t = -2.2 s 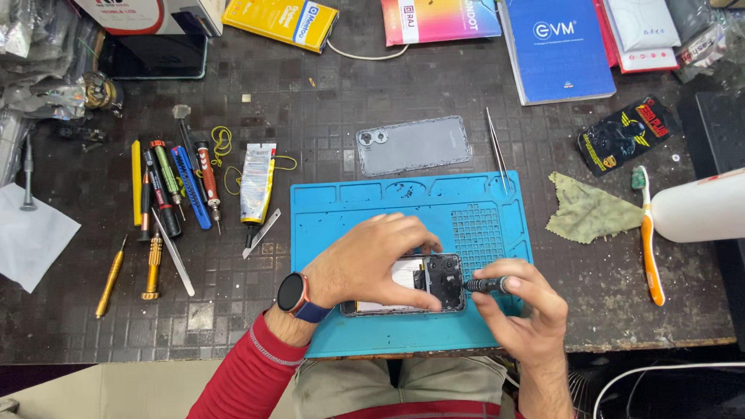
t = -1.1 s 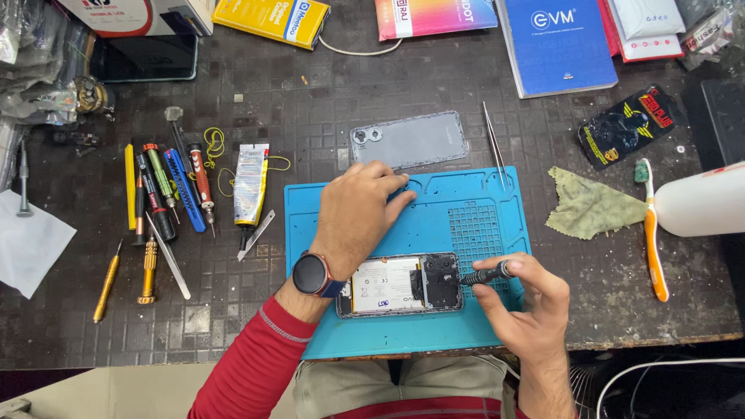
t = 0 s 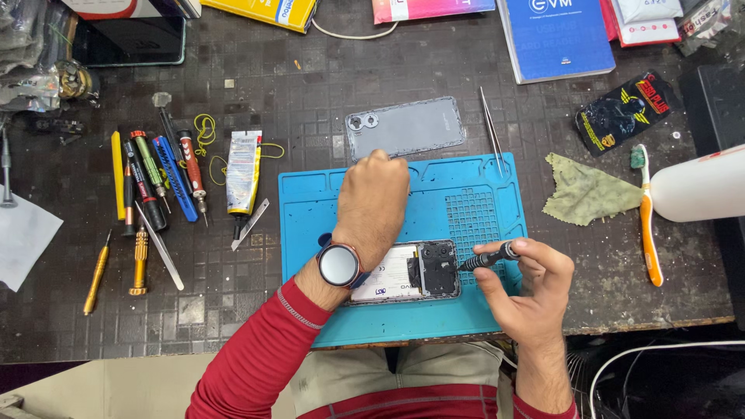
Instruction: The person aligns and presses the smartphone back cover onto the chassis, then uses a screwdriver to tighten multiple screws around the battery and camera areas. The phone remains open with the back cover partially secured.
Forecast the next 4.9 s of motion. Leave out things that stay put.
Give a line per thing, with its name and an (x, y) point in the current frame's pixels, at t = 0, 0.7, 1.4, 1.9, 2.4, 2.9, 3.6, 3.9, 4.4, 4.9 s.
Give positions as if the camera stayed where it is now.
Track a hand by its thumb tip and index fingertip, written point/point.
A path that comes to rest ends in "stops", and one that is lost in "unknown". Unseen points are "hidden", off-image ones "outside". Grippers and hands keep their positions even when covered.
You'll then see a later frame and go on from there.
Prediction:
dark gray precision screwdriver: (488, 258) (492, 255) (493, 252) (495, 253) (495, 255) (512, 286) (505, 283) (504, 282) (536, 266) (492, 242)
left hand: (394, 186)/(391, 184) (399, 200)/(404, 193) (376, 205)/(371, 200) (371, 194)/(347, 210) (403, 217)/(407, 238) (450, 242)/(435, 269) (448, 241)/(436, 268) (450, 242)/(437, 270) (448, 215)/(446, 251) (432, 196)/(431, 223)
right hand: (477, 267)/(520, 243) (482, 264)/(525, 240) (483, 260)/(529, 235) (484, 259)/(530, 234) (468, 267)/(512, 225) (497, 274)/(544, 284) (486, 275)/(537, 291) (488, 276)/(537, 286) (510, 259)/(584, 253) (474, 251)/(516, 208)

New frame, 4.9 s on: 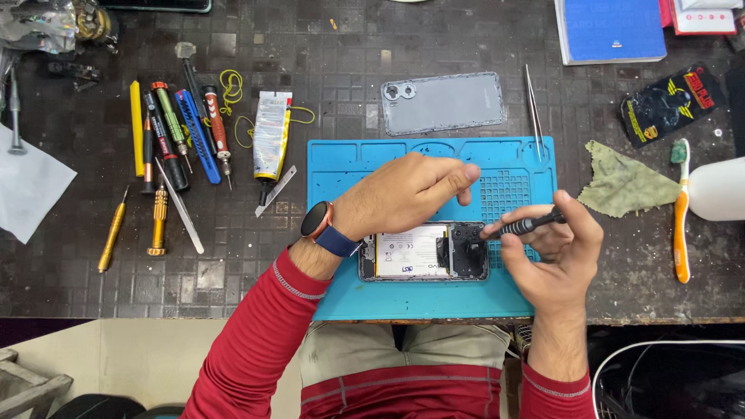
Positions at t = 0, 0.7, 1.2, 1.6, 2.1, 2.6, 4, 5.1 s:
dark gray precision screwdriver: (525, 226) (526, 222) (517, 224) (517, 224) (518, 225) (516, 229) (515, 228) (555, 230)
left hand: (472, 172)/(462, 202) (473, 171)/(461, 201) (464, 156)/(450, 182) (421, 140)/(394, 143) (418, 153)/(399, 149) (413, 162)/(406, 155) (458, 170)/(445, 190) (482, 208)/(473, 225)
right hand: (502, 234)/(558, 192) (502, 228)/(550, 196) (514, 237)/(540, 202) (536, 255)/(545, 201) (514, 228)/(541, 199) (514, 235)/(539, 205) (514, 235)/(539, 205) (529, 223)/(593, 235)

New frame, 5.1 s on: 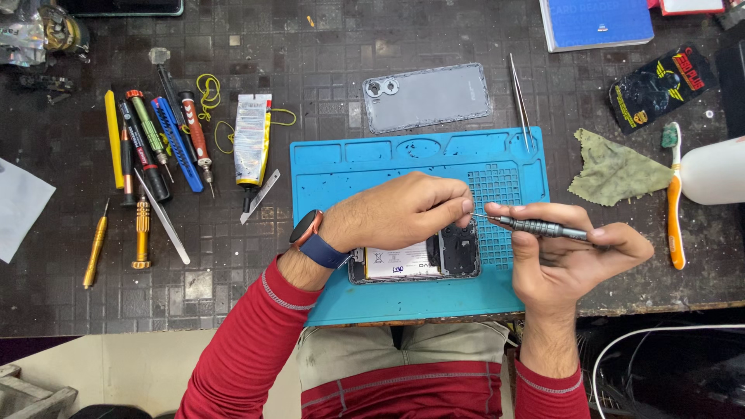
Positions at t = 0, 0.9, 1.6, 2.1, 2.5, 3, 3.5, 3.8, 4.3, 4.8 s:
dark gray precision screwdriver: (541, 227) (548, 227) (489, 253) (478, 259) (473, 262) (473, 266) (471, 272) (472, 274) (468, 272) (463, 272)
left hand: (467, 207)/(460, 224) (465, 206)/(465, 226) (457, 186)/(460, 202) (454, 187)/(455, 203) (452, 185)/(454, 203) (449, 183)/(451, 202) (444, 176)/(448, 195) (439, 173)/(442, 192) (419, 157)/(424, 174) (410, 156)/(415, 165)
right hand: (515, 220)/(580, 231) (516, 226)/(584, 220) (472, 273)/(516, 213) (459, 274)/(495, 231) (459, 280)/(484, 245) (481, 282)/(480, 260) (512, 296)/(479, 267) (496, 300)/(484, 271) (467, 280)/(480, 267) (470, 281)/(477, 269)

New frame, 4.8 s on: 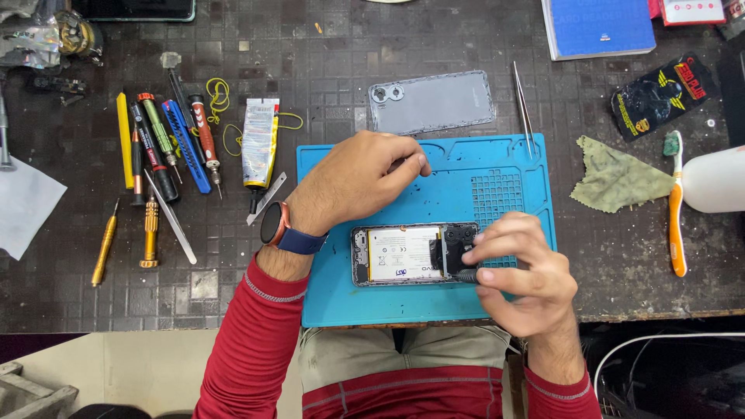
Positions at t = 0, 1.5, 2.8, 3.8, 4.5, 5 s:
dark gray precision screwdriver: (469, 275) (464, 277) (462, 271) (534, 231) (538, 227) (484, 241)
left hand: (417, 159)/(422, 168) (449, 168)/(442, 167) (456, 172)/(443, 203) (469, 199)/(460, 222) (459, 189)/(469, 220) (459, 189)/(458, 217)
right hand: (476, 284)/(483, 272) (458, 284)/(469, 266) (467, 276)/(471, 256) (519, 231)/(579, 234) (515, 234)/(590, 212) (474, 252)/(515, 218)

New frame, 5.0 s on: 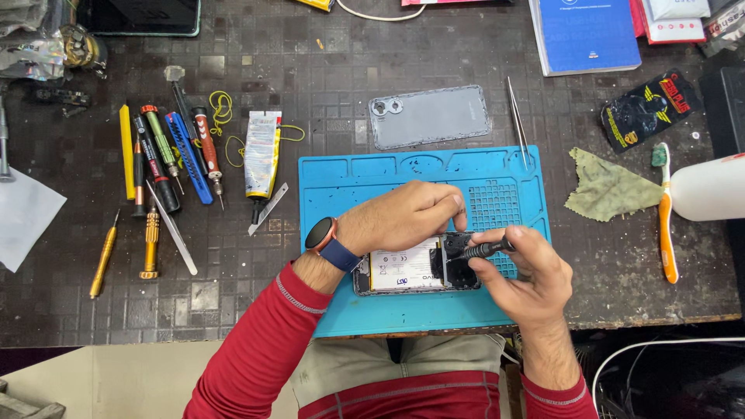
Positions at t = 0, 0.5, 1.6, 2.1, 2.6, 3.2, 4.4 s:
dark gray precision screwdriver: (483, 249) (472, 252) (472, 250) (470, 253) (469, 257) (467, 246) (470, 252)
left hand: (458, 199)/(456, 227) (460, 200)/(455, 228) (457, 276)/(457, 242) (460, 277)/(466, 244) (464, 285)/(475, 245) (458, 264)/(482, 228) (464, 274)/(479, 232)
right hand: (473, 260)/(512, 226) (473, 266)/(495, 235) (474, 255)/(492, 229) (472, 258)/(487, 233) (483, 258)/(485, 240) (482, 258)/(490, 233) (465, 268)/(493, 244)

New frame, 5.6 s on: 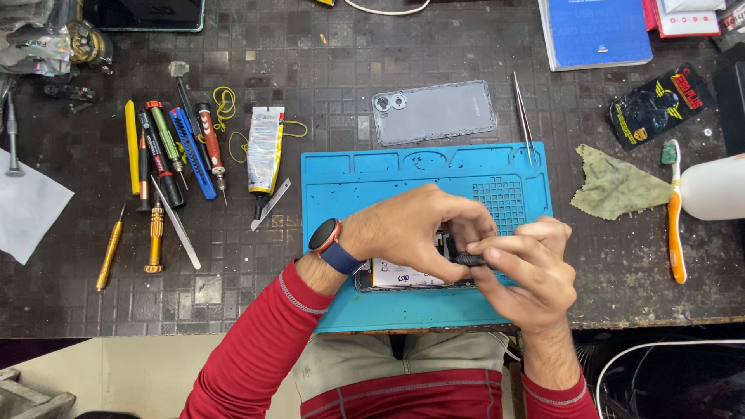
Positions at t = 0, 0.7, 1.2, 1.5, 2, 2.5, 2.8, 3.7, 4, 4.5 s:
dark gray precision screwdriver: (471, 260) (470, 260) (470, 259) (468, 260) (465, 261) (497, 242) (505, 233) (568, 234) (585, 233) (573, 238)
left hand: (465, 276)/(490, 241) (459, 278)/(490, 244) (454, 274)/(492, 238) (459, 271)/(486, 235) (448, 260)/(481, 237) (401, 174)/(412, 164) (389, 179)/(399, 172) (459, 191)/(453, 187) (480, 214)/(475, 212) (481, 218)/(481, 223)
right hand: (469, 263)/(487, 249) (459, 269)/(483, 252) (463, 262)/(484, 247) (466, 261)/(480, 250) (457, 263)/(475, 251) (476, 257)/(521, 221) (487, 245)/(532, 212) (564, 245)/(591, 229) (584, 236)/(607, 227) (564, 239)/(622, 224)

